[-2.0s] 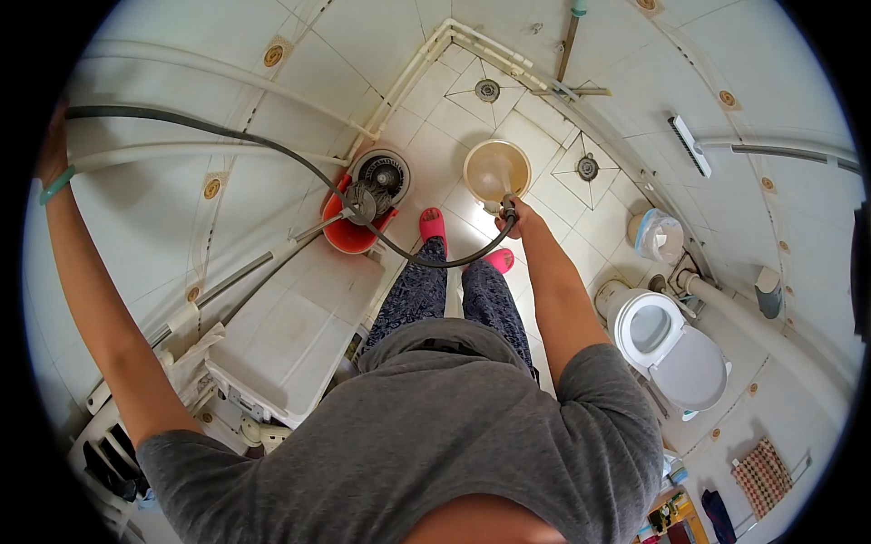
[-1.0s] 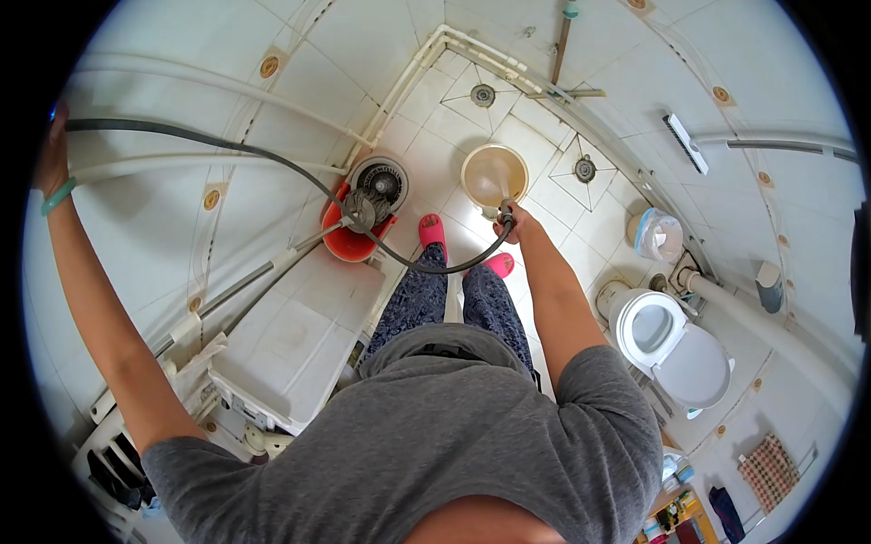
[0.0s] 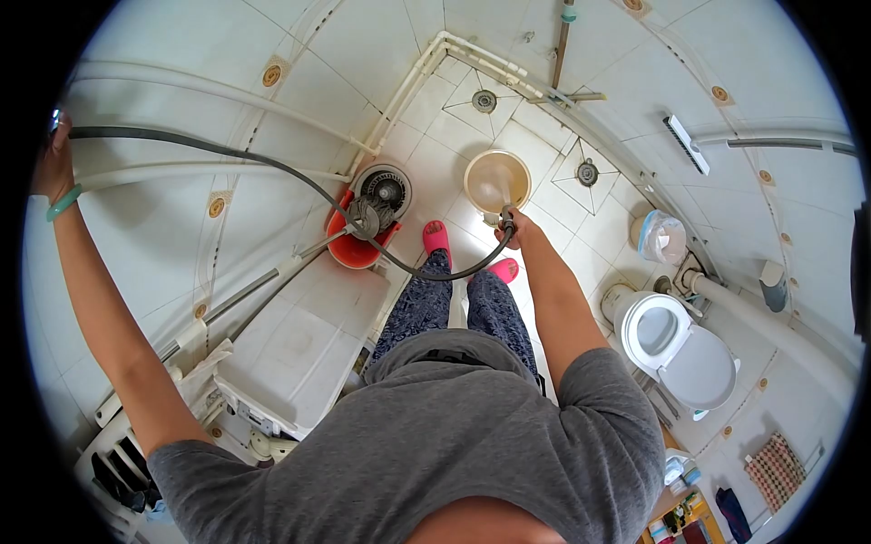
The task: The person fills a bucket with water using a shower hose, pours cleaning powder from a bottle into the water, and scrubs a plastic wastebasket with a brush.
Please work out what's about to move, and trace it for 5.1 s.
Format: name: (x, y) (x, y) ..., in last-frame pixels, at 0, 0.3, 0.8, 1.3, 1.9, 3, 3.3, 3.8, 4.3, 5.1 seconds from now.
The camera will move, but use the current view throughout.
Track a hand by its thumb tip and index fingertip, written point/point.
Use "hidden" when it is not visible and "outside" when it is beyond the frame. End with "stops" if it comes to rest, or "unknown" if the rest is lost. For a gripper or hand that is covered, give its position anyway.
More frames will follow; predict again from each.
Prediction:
gray handheld shower head with hose: (506, 218) (507, 218) (507, 220) (508, 219) (508, 220) (527, 191) (520, 130) hidden hidden hidden
pale yellow scrub brush: (491, 219) (492, 219) (493, 218) (492, 220) (493, 219) (516, 199) (524, 192) (538, 174) (523, 159) (533, 153)
right hand: (510, 204)/(500, 220) (511, 204)/(501, 220) (510, 204)/(500, 220) (509, 205)/(500, 220) (510, 203)/(502, 219) (517, 188)/(509, 209) (529, 190)/(520, 190) (537, 179)/(534, 185) (523, 167)/(518, 175) (525, 168)/(522, 177)

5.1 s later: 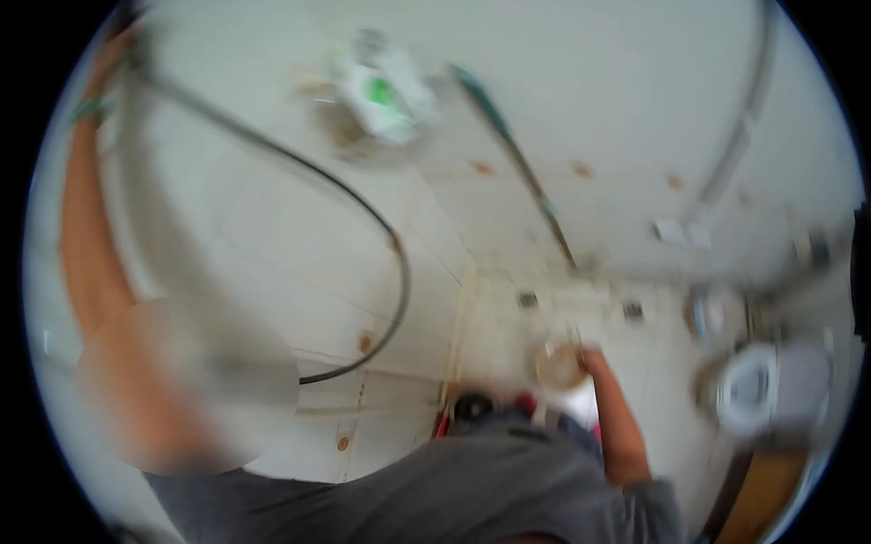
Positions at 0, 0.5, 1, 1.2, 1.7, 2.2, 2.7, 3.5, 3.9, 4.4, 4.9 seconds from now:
pale yellow scrub brush: (576, 339) (597, 350) (657, 373) (678, 387) (677, 432) (681, 444) (684, 437) (692, 435) (700, 442) (705, 451) (672, 463)
beige plastic bucket: (559, 364) (559, 364) (559, 364) (559, 364) (559, 364) (559, 364) (559, 364) (580, 381) (621, 419) (657, 450) (667, 458)
folding stool with green and red seat: hidden outside outside outside outside (631, 539) (635, 523) stops
left hand: (131, 21)/(136, 19) (464, 196)/(473, 177) (616, 459)/(615, 451) (628, 481)/(630, 479) (642, 539)/(643, 533) (634, 542)/(630, 541) (596, 416)/(590, 413) (583, 396)/(582, 396) (625, 433)/(623, 433) (653, 472)/(652, 472) (655, 484)/(655, 482)
right hand: (574, 353)/(575, 360) (594, 359)/(585, 366) (656, 388)/(650, 395) (681, 397)/(670, 404) (686, 440)/(678, 444) (690, 451)/(681, 455) (693, 442)/(685, 447) (698, 443)/(694, 448) (704, 450)/(699, 454) (710, 458)/(704, 461) (677, 471)/(678, 467)

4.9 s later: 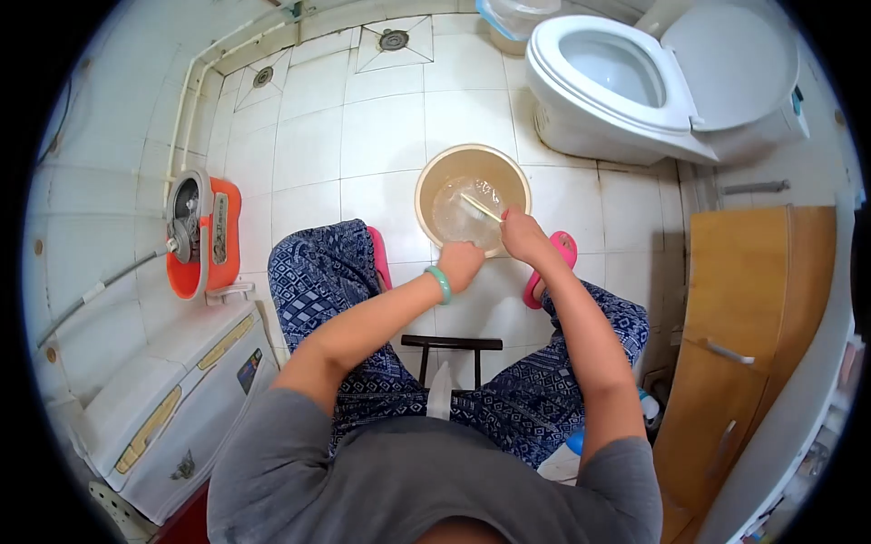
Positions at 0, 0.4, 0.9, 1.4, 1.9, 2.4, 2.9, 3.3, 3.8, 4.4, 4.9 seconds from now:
pale yellow scrub brush: (486, 209) (493, 145) (511, 144) (515, 148) (509, 139) (494, 138) (493, 146) (487, 152) stops
left hand: (469, 267)/(468, 264) (384, 143)/(382, 132) (408, 104)/(408, 89) (415, 104)/(418, 91) (404, 108)/(406, 94) (417, 118)/(416, 107) unknown
right hand: (508, 228)/(510, 221) (533, 179)/(521, 175) (551, 178)/(532, 174) (555, 183)/(537, 179) (550, 181)/(536, 168) (543, 182)/(531, 166) (542, 184)/(532, 165) (540, 185)/(528, 167) stops

